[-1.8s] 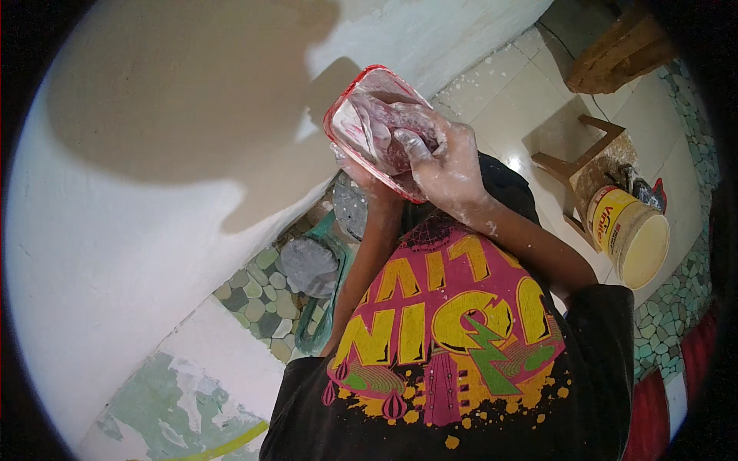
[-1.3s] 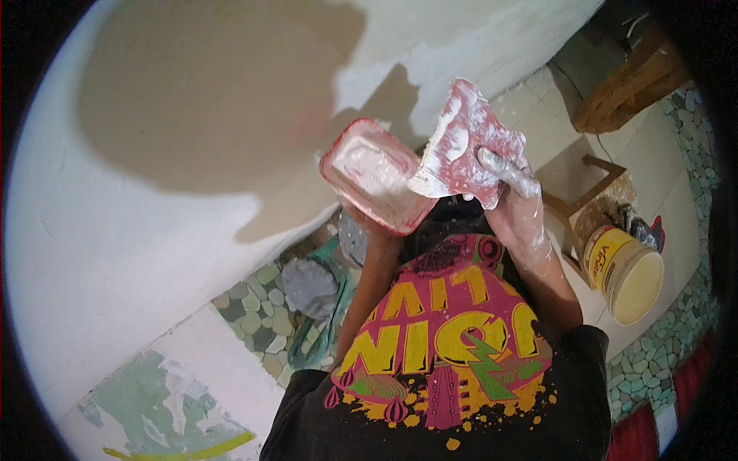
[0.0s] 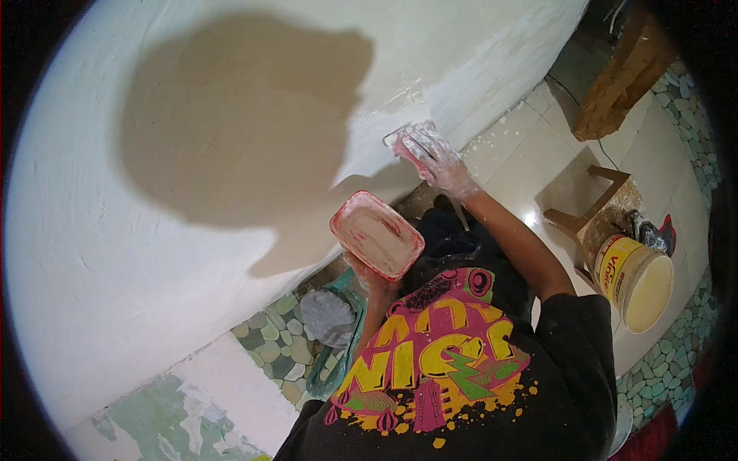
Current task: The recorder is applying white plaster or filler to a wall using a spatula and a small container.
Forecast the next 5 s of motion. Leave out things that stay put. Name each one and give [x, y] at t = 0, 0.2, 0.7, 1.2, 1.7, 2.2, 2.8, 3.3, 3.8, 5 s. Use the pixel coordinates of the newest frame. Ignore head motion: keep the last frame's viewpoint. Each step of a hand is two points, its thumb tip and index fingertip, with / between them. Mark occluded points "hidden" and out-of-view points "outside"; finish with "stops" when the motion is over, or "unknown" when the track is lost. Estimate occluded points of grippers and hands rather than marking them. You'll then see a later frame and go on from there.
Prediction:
red plastic plaster container: [377, 235] [374, 233] [361, 241] [349, 248] [338, 251] [344, 251] [343, 247] [341, 247] [340, 245] [346, 245]
red plastic spatula: [411, 144] [438, 116] [421, 122] [430, 109] [398, 118] [444, 132] [373, 160] [389, 129] [423, 110] [426, 123]
left hand: [343, 248]/[360, 223] [339, 246]/[356, 220] [327, 249]/[347, 222] [320, 258]/[335, 232] [312, 264]/[327, 235] [318, 262]/[330, 238] [317, 257]/[329, 234] [315, 260]/[329, 234] [313, 256]/[331, 229] [316, 246]/[334, 225]
right hand: [422, 169]/[411, 142] [445, 144]/[441, 124] [425, 137]/[424, 119] [434, 124]/[434, 109] [409, 141]/[397, 118] [441, 145]/[440, 122] [384, 175]/[377, 152] [394, 153]/[381, 126] [417, 141]/[418, 110] [437, 149]/[420, 124]

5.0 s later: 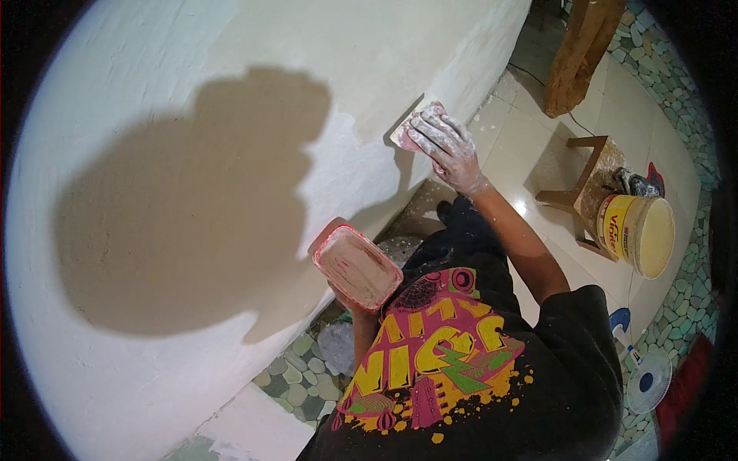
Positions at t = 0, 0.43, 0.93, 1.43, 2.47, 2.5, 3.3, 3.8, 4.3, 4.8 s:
red plastic spatula: [417, 128] [429, 129] [450, 82] [426, 114] [411, 131] [410, 129] [409, 129] [410, 134] [392, 145] [436, 140]
right hand: [431, 152]/[413, 130] [442, 147]/[422, 126] [451, 96]/[448, 80] [434, 131]/[430, 111] [427, 154]/[408, 137] [424, 155]/[403, 138] [418, 147]/[414, 128] [413, 157]/[409, 138] [400, 177]/[387, 158] [436, 159]/[429, 134]

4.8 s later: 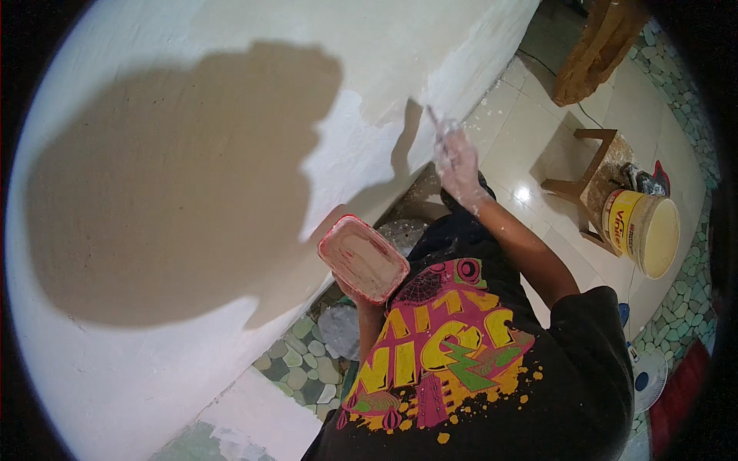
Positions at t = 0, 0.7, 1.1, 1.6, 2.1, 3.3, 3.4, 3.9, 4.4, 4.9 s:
red plastic plaster container: [363, 258] [359, 252] [367, 242] [377, 236] [377, 246] [382, 274] [387, 268] [381, 260] [382, 253] [386, 261]
red plastic spatula: [437, 124] [427, 108] [396, 148] [412, 129] [400, 144] [377, 125] [369, 141] [400, 70] [309, 32] [328, 35]
left hand: [332, 262]/[344, 241] [327, 264]/[339, 233] [333, 256]/[348, 225] [342, 248]/[360, 217] [345, 262]/[358, 230] [352, 296]/[363, 257] [353, 294]/[362, 257] [349, 277]/[361, 244] [349, 269]/[363, 236] [351, 273]/[366, 239]
right hand: [437, 145]/[430, 118] [427, 135]/[420, 111] [412, 166]/[398, 143] [430, 142]/[423, 123] [410, 151]/[407, 135] [387, 136]/[383, 115] [382, 151]/[375, 131] [424, 71]/[418, 48] [345, 65]/[307, 41] [345, 67]/[316, 43]

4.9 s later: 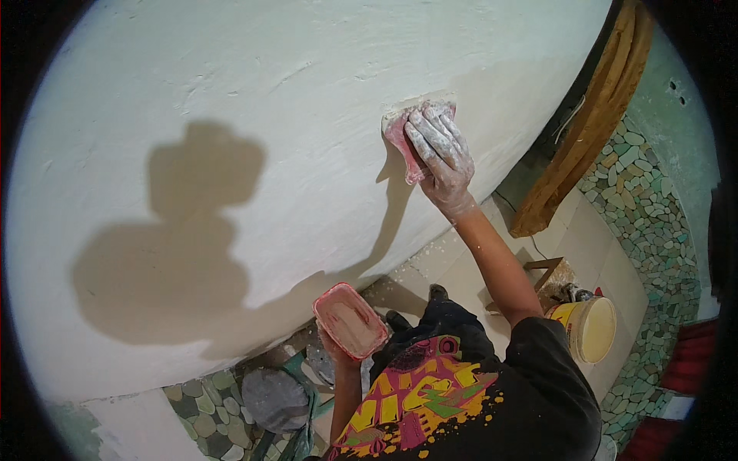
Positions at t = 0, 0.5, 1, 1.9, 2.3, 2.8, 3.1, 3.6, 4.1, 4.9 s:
red plastic plaster container: [352, 322] [353, 315] [362, 311] [366, 301] [372, 301] [373, 306] [373, 306] [371, 301] [370, 297] [382, 295]
red plastic spatula: [413, 128] [415, 193] [464, 148] [420, 134] [433, 129] [449, 157] [438, 135] [440, 126] [428, 128] [416, 160]
left hand: [318, 323]/[339, 299] [320, 316]/[339, 295] [327, 312]/[346, 290] [328, 301]/[353, 280] [334, 299]/[358, 279] [337, 303]/[360, 286] [338, 304]/[361, 286] [335, 298]/[358, 279] [333, 299]/[355, 279] [348, 297]/[366, 278]
right hand: [408, 153]/[407, 129] [425, 219]/[413, 193] [470, 160]/[470, 149] [425, 162]/[424, 132] [441, 159]/[436, 125] [459, 182]/[452, 156] [430, 152]/[433, 128] [438, 149]/[434, 115] [436, 163]/[422, 127] [420, 197]/[407, 164]

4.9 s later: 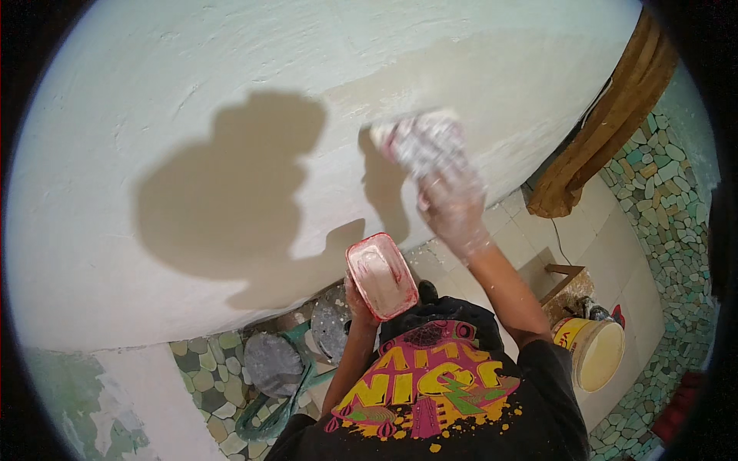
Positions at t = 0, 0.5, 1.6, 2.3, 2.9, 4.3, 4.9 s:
red plastic plaster container: [382, 277] [379, 268] [368, 245] [385, 246] [366, 244] [351, 263] [341, 271]
red plastic spatula: [415, 138] [405, 182] [398, 247] [408, 238] [381, 239] [408, 151] [342, 111]
left hand: [346, 274]/[368, 256] [344, 261]/[367, 241] [323, 252]/[348, 218] [335, 243]/[367, 204] [325, 244]/[351, 209] [313, 260]/[334, 239] [304, 275]/[326, 252]
right hand: [419, 180]/[401, 142] [419, 201]/[411, 182] [417, 261]/[415, 223] [427, 254]/[419, 219] [395, 255]/[385, 226] [410, 174]/[408, 152] [351, 167]/[346, 116]

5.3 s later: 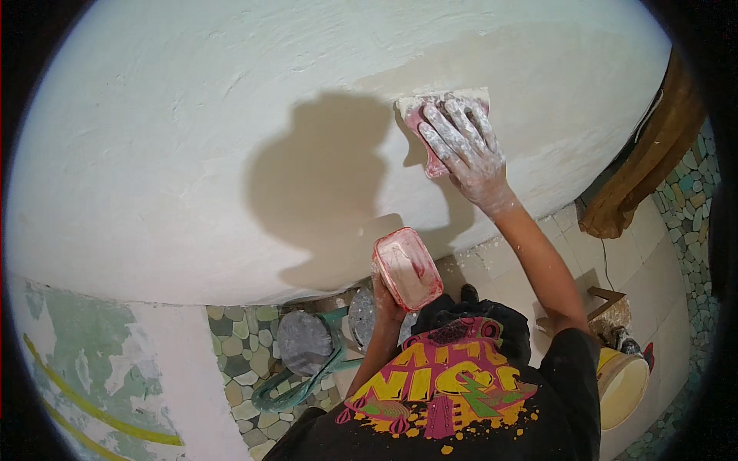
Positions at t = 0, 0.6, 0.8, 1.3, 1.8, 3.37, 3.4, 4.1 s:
red plastic plaster container: [407, 270] [413, 266] [409, 252] [409, 244] [414, 242] [422, 242] stops
red plastic spatula: [438, 122] [454, 176] [472, 209] [428, 241] [432, 239] [440, 237] [439, 237] [427, 244]
left hand: [372, 267]/[396, 250] [377, 258]/[402, 241] [366, 247]/[391, 223] [368, 240]/[395, 211] [378, 242]/[402, 218] [383, 238]/[409, 213] stops
right hand: [439, 161]/[427, 126] [464, 205]/[456, 176] [479, 223]/[475, 201] [441, 257]/[442, 228] [437, 252]/[436, 224] [442, 246]/[440, 224] [442, 246]/[440, 225] [436, 253]/[429, 228]

